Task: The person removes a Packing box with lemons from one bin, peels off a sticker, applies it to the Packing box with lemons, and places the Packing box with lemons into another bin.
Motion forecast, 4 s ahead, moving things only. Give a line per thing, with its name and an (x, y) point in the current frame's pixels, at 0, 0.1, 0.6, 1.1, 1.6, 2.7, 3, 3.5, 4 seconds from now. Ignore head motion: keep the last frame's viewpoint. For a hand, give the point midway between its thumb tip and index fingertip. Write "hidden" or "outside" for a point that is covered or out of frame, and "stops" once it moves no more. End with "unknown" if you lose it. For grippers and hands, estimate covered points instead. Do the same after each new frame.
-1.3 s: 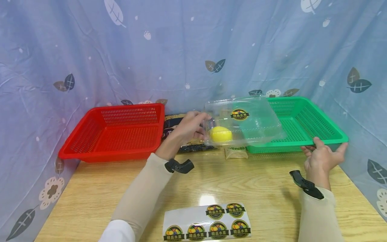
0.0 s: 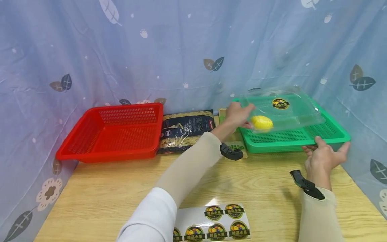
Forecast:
clear plastic packing box with lemon and sticker: (279, 110) (280, 112) (278, 118) (277, 124) stops
left hand: (251, 106) (255, 110) (255, 115) (259, 121) (260, 124) (257, 118) (255, 119) (245, 122) (229, 124)
right hand: (337, 138) (338, 138) (339, 139) (339, 139) (339, 140) (338, 140) (337, 143) (330, 132) (283, 115)

